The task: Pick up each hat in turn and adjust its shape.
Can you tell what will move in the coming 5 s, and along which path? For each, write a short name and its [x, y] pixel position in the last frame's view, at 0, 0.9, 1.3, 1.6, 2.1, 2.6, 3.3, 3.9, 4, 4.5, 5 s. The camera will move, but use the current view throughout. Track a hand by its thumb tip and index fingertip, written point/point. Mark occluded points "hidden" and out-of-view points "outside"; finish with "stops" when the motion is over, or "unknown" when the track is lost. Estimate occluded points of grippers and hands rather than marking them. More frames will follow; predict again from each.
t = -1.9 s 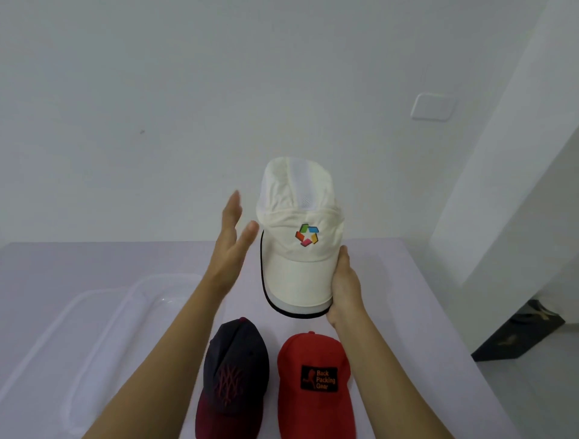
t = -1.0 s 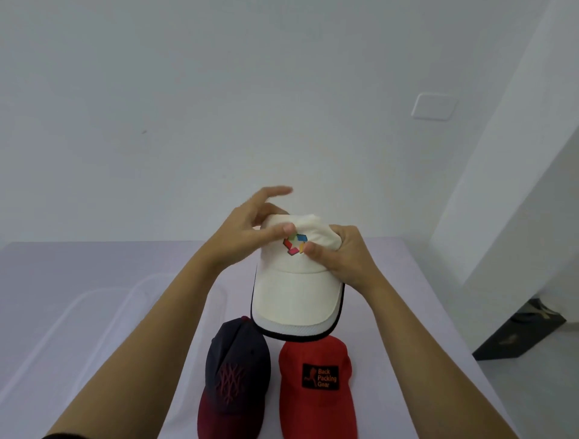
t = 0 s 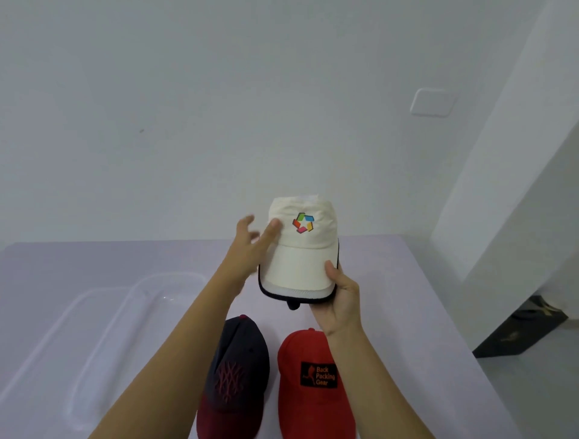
white cap with colorful star logo: [300, 249] [294, 273] [283, 278] [287, 279] [284, 278] [282, 278] [284, 267] [284, 270] [282, 270] [281, 256] [281, 284]
left hand: [279, 217]/[262, 217] [277, 244]/[261, 215] [283, 242]/[284, 240] [297, 242]/[276, 249] [307, 246]/[284, 246] [310, 239]/[291, 245] [285, 215]/[286, 228] [292, 228]/[288, 233] [292, 230]/[291, 235] [279, 259]/[266, 266] [278, 294]/[259, 288]
right hand: [318, 262]/[314, 239] [303, 293]/[301, 284] [296, 298]/[296, 283] [293, 300]/[299, 282] [284, 297]/[297, 279] [284, 296]/[294, 273] [306, 288]/[294, 276] [291, 289]/[299, 280] [287, 290]/[296, 281] [287, 277]/[286, 280] [288, 309]/[303, 305]

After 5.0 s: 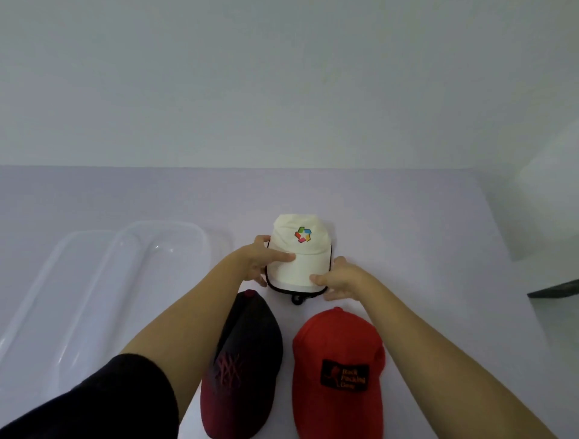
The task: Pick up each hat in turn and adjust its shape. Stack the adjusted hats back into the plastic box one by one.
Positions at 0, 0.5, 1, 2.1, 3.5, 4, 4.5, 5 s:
navy cap with maroon brim: [244, 365] [244, 365] [244, 365] [245, 364] [228, 362] [212, 397] [146, 405] [96, 337]
left hand: [295, 259]/[272, 243] [281, 227]/[284, 219] [281, 228]/[276, 234] [228, 303]/[225, 328] [217, 301]/[222, 323] [195, 339]/[199, 364] [118, 382]/[137, 367] [97, 305]/[96, 314]
right hand: [308, 278]/[327, 268] [308, 239]/[312, 214] [315, 239]/[320, 236] [264, 298]/[259, 307] [235, 320]/[230, 303] [234, 351]/[223, 335] [198, 325]/[185, 318] [166, 354]/[193, 332]

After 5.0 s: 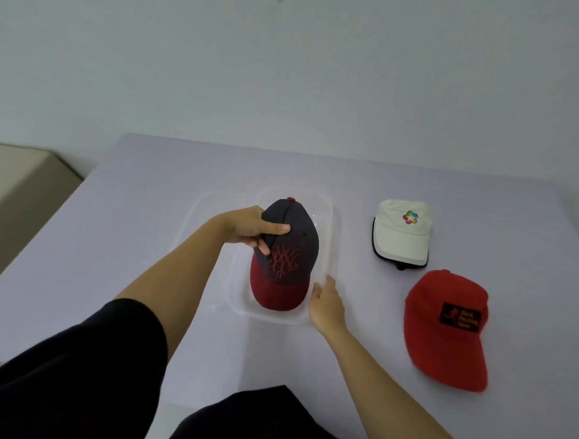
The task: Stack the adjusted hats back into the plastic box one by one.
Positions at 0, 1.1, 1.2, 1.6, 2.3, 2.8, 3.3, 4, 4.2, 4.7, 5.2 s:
navy cap with maroon brim: [285, 254] [286, 269] [286, 269] [286, 269] [286, 269] [286, 269] [286, 269] [286, 269] [282, 270] [271, 270] [274, 265]
red cap with black patch: [447, 326] [447, 326] [447, 326] [439, 333] [442, 335] [435, 331] [383, 273] [267, 157] [275, 153] [290, 221] [291, 217]
left hand: [290, 230]/[283, 239] [407, 269]/[387, 260] [440, 291]/[409, 275] [450, 300]/[446, 288] [437, 292]/[442, 282] [452, 299]/[447, 300] [386, 240]/[383, 242] [258, 127]/[267, 131] [267, 124]/[274, 128] [287, 204]/[288, 211] [285, 221]/[281, 230]
right hand: [318, 282]/[328, 274] [458, 284]/[480, 271] [465, 297]/[488, 283] [460, 314]/[462, 301] [480, 300]/[473, 307] [469, 291]/[451, 295] [417, 232]/[420, 249] [291, 257]/[314, 223] [279, 262]/[304, 225] [266, 274]/[288, 231] [268, 261]/[301, 211]

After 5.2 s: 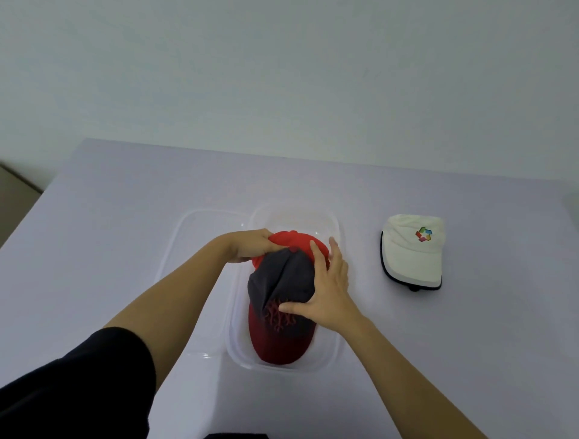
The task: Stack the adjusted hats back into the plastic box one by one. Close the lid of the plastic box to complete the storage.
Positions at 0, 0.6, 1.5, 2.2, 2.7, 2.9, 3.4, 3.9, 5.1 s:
white cap with colorful star logo: [413, 251] [413, 251] [386, 261] [381, 185] [296, 211] [293, 220] [290, 229] [289, 223] [286, 218]
left hand: [292, 252]/[288, 265] [286, 271]/[285, 233] [288, 270]/[290, 235] [289, 273]/[294, 232] [291, 290]/[298, 237] [291, 293]/[298, 238] [287, 289]/[292, 234] [286, 273]/[281, 222] [180, 294]/[137, 296]
right hand: [276, 305]/[310, 239] [291, 289]/[316, 232] [386, 256]/[413, 227] [396, 205]/[410, 183] [320, 227]/[329, 207] [310, 235]/[322, 217] [312, 237]/[304, 227] [312, 224]/[305, 219] [315, 303]/[341, 280]

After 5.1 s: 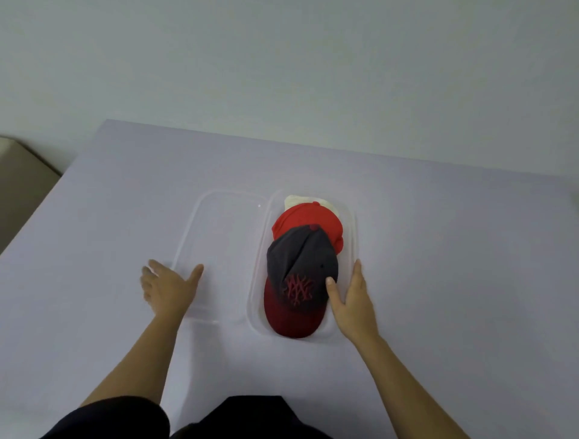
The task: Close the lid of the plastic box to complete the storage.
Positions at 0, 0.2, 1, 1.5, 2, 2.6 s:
clear plastic lid: [220, 255] [218, 257] [278, 204] [304, 266] [306, 268] [320, 246]
left hand: [201, 268]/[159, 269] [200, 273]/[163, 278] [219, 236]/[206, 228] [271, 253]/[258, 229] [273, 250]/[265, 227] [289, 222]/[281, 203]
right hand: [331, 280]/[355, 260] [339, 280]/[358, 260] [331, 221]/[357, 191] [339, 266]/[361, 248] [339, 267]/[359, 248] [358, 241]/[376, 225]

